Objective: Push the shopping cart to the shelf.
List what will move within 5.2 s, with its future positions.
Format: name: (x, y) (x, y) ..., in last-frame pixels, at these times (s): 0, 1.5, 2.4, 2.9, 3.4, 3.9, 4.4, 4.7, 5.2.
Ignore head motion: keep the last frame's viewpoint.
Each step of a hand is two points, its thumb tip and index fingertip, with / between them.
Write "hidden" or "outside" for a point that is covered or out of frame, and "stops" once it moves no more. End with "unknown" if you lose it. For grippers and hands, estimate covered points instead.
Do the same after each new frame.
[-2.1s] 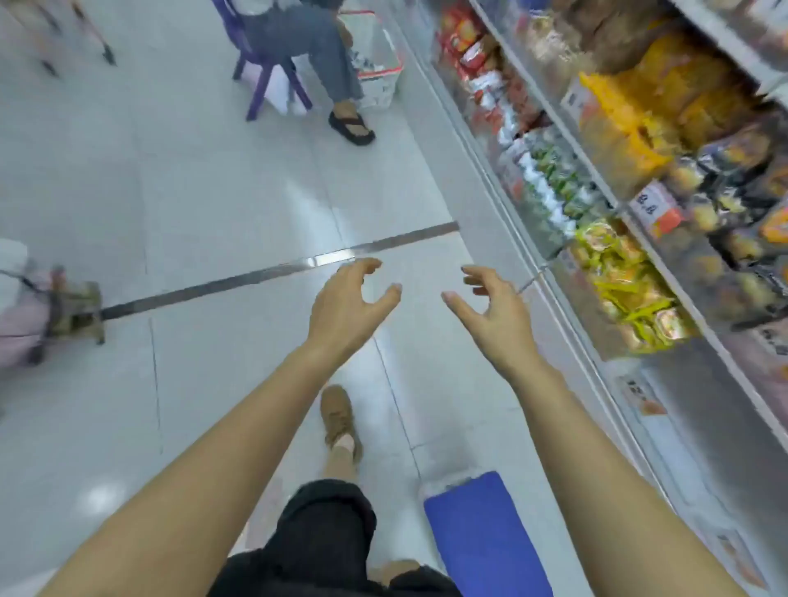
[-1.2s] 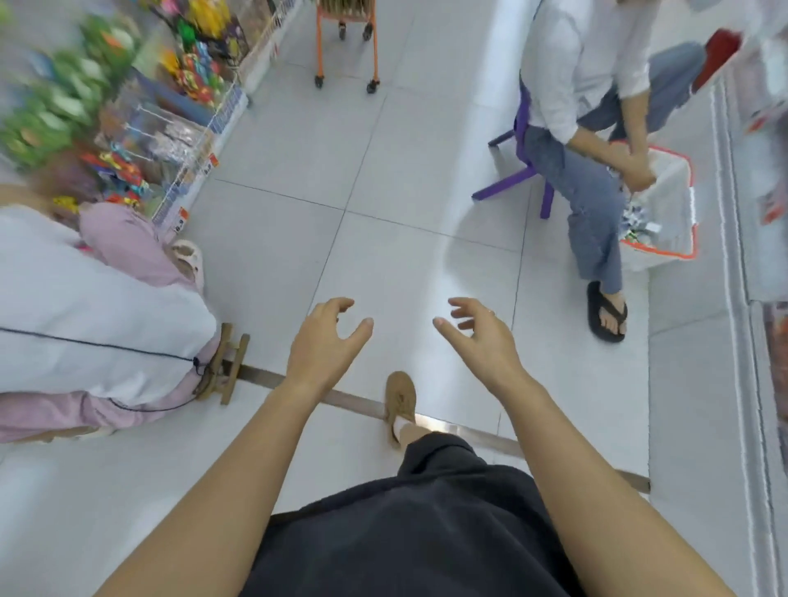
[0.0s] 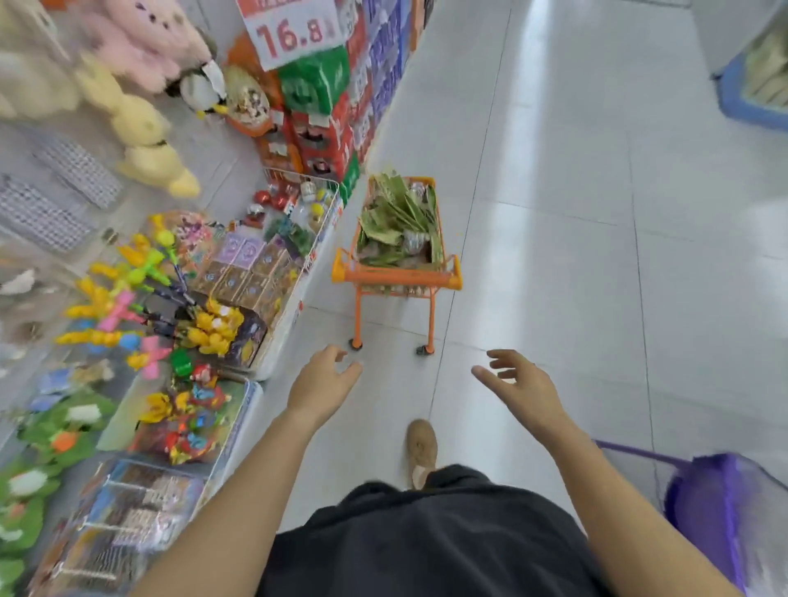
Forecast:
small orange shopping cart: (399, 246) (431, 313) (476, 435) (489, 557) outside outside outside outside hidden
left hand: (358, 360)/(347, 351) (354, 286)/(348, 256) (390, 353)/(437, 326) (426, 467)/(491, 458) outside outside outside unknown
right hand: (473, 366)/(483, 355) (416, 322)/(450, 319) (384, 414)/(401, 466) (385, 533)/outside outside outside unknown

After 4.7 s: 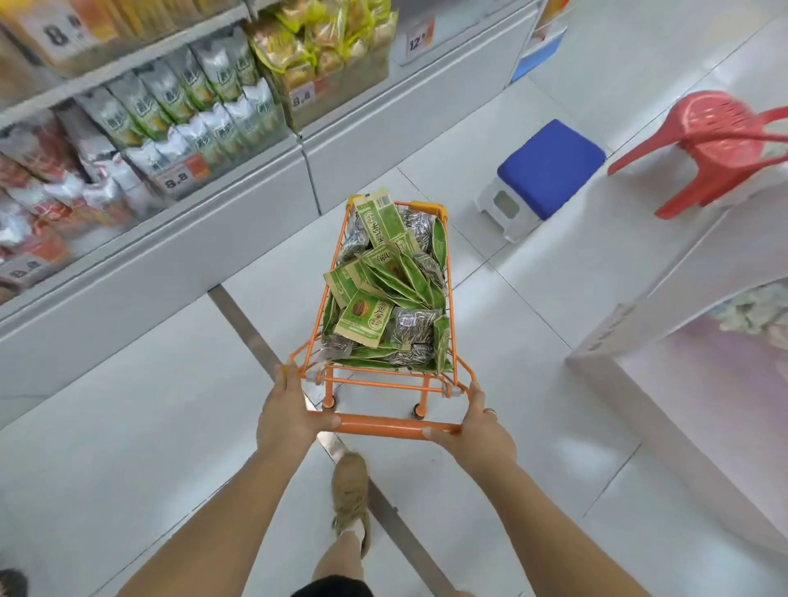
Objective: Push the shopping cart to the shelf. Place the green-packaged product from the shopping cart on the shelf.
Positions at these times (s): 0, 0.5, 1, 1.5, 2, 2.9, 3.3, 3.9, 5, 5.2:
small orange shopping cart: (388, 305) (414, 192) (431, 158) (464, 142) (454, 140) (423, 139) (421, 127) stops
green sunflower seed packet: hidden hidden hidden hidden hidden (477, 30) outside outside (463, 8) outside
green sunflower seed packet: (364, 318) (364, 318) (364, 318) (364, 318) (364, 318) (364, 318) (360, 89) (386, 84) (418, 29) (430, 29)
left hand: (342, 416)/(293, 357) (390, 192)/(354, 144) (402, 107)/(386, 127) (462, 81)/(443, 96) (435, 57)/(415, 69) (429, 39)/(417, 41) (455, 3)/(431, 7) (447, 19)/(435, 27) outside/(451, 9) outside/(457, 7)
right hand: (422, 425)/(472, 380) (465, 207)/(500, 181) (505, 120)/(503, 141) (526, 8)/(519, 20) outside (472, 25)/(465, 17) outside outside outside outside

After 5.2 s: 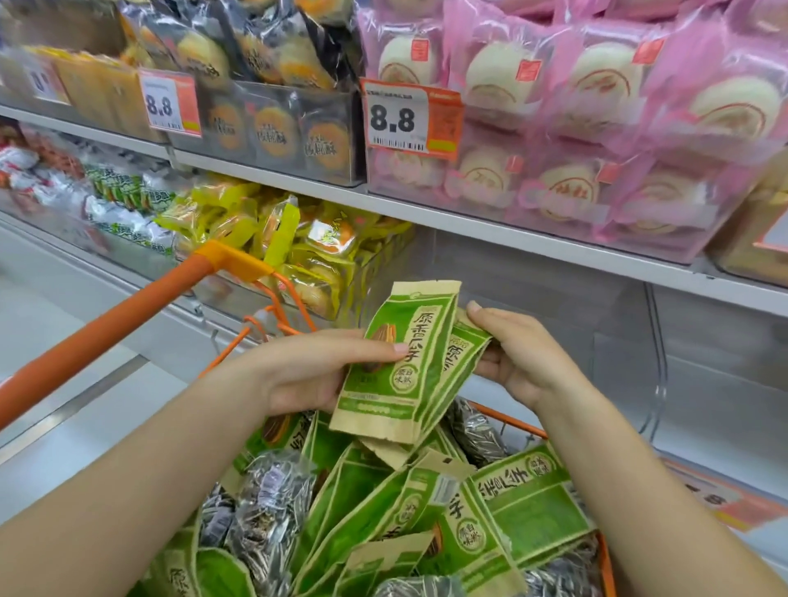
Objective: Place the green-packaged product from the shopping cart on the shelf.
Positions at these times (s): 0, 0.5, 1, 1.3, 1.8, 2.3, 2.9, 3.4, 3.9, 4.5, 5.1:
green sunflower seed packet: (452, 366) (439, 331) (471, 302) (455, 288) (458, 265) (455, 258) (454, 257) (444, 265) stops
green sunflower seed packet: (396, 359) (430, 324) (466, 299) (452, 286) (455, 263) (454, 257) (452, 257) (441, 264) stops
green sunflower seed packet: hidden hidden hidden hidden hidden hidden hidden (387, 520) (411, 481) (380, 414) (476, 351)
left hand: (413, 362)/(416, 365) (450, 317)/(458, 325) (387, 317)/(373, 270) (357, 330)/(366, 276) (355, 328)/(368, 280) (364, 312)/(372, 276) (362, 327)/(380, 262) (379, 308)/(381, 272) (411, 476)/(404, 449) (368, 368)/(337, 414) (320, 396)/(319, 386)
right hand: (463, 304)/(450, 321) (441, 301)/(427, 310) (465, 293)/(472, 294) (446, 285)/(453, 280) (454, 267)/(469, 256) (451, 269)/(472, 262) (455, 283)/(464, 278) (442, 301)/(444, 312) (428, 412)/(432, 396) (456, 380)/(468, 416) (477, 351)/(453, 345)

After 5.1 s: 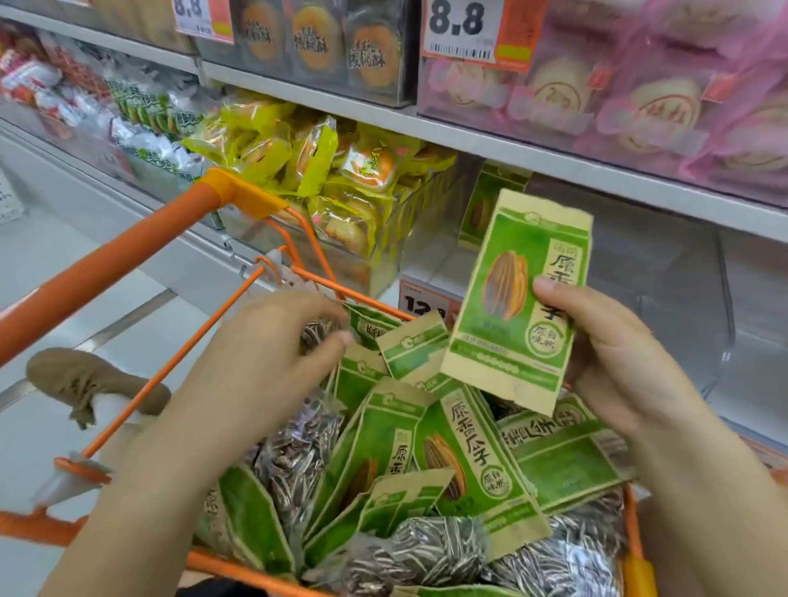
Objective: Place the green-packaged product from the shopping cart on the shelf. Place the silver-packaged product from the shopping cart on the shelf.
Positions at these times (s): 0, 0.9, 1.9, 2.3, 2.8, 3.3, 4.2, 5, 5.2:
green sunflower seed packet: (520, 299) (505, 307) (538, 245) (492, 230) (479, 219) (474, 220) (458, 271) stops
green sunflower seed packet: (369, 449) (373, 296) (506, 280) (524, 215) (498, 204) (493, 206) stops
silver clear seed packet: (493, 372) (493, 372) (493, 372) (493, 372) (493, 372) (493, 372) (493, 372) (495, 352) (522, 294)
left hand: (361, 328)/(358, 319) (323, 220)/(346, 228) (440, 258)/(412, 225) (441, 267)/(406, 218) (443, 271)/(405, 215) (445, 274)/(406, 217) (449, 269)/(406, 220) (414, 365)/(406, 374) (421, 530)/(409, 493)
right hand: (537, 291)/(505, 285) (528, 279)/(502, 268) (537, 234)/(514, 247) (486, 233)/(497, 232) (475, 231)/(510, 217) (486, 227)/(510, 211) (490, 223)/(505, 228) (488, 339)/(492, 321) (537, 283)/(527, 282)

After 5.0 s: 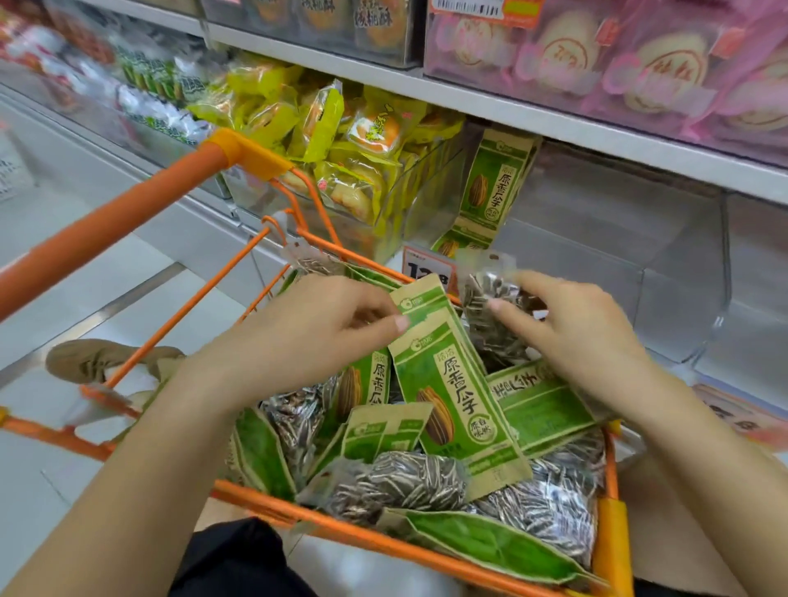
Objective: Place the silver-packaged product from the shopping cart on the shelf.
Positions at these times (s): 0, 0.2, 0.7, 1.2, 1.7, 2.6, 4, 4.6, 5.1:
silver clear seed packet: (495, 314) (522, 254) (486, 313) (476, 273) (470, 311) (469, 247) (621, 268) outside (734, 308)
silver clear seed packet: (394, 484) (394, 484) (358, 389) (427, 307) (440, 277) (405, 231) (590, 210) (783, 330) (732, 300)
left hand: (415, 317)/(408, 329) (417, 456)/(408, 430) (360, 296)/(355, 321) (393, 218)/(396, 250) (425, 189)/(415, 179) (414, 219)/(436, 225) (589, 219)/(585, 251) (697, 317)/(644, 327) (673, 323)/(641, 338)
right hand: (487, 298)/(493, 283) (536, 240)/(527, 241) (504, 273)/(485, 294) (488, 270)/(460, 282) (461, 290)/(446, 274) (454, 276)/(448, 266) (615, 283)/(586, 270) outside (737, 333)/(736, 280)

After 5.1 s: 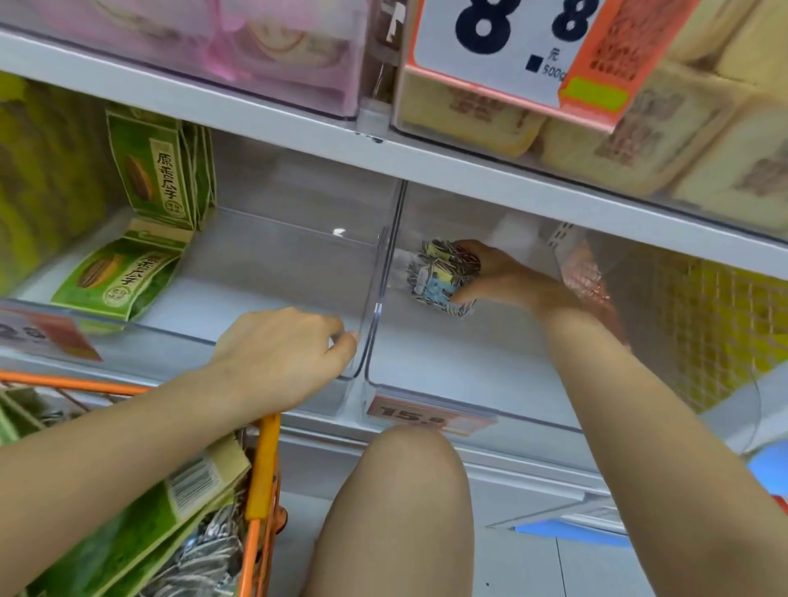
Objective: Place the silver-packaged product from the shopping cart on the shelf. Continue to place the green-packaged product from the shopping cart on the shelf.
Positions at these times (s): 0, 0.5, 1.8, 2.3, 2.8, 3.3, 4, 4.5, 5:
silver clear seed packet: (445, 277) (442, 266) (431, 262) (426, 277) stops
silver clear seed packet: (440, 270) (437, 260) (427, 258) (422, 270) stops
green sunflower seed packet: (148, 517) (148, 517) (148, 517) (148, 517) (148, 517) outside outside outside outside
left hand: (357, 320)/(329, 347) (349, 318)/(319, 351) (347, 317)/(315, 352) (343, 318)/(332, 326) outside/(50, 421) outside unknown
right hand: (451, 301)/(447, 246) (450, 292)/(462, 234) (430, 278)/(436, 235) (441, 257)/(441, 250) (189, 529)/(135, 439) outside outside outside outside

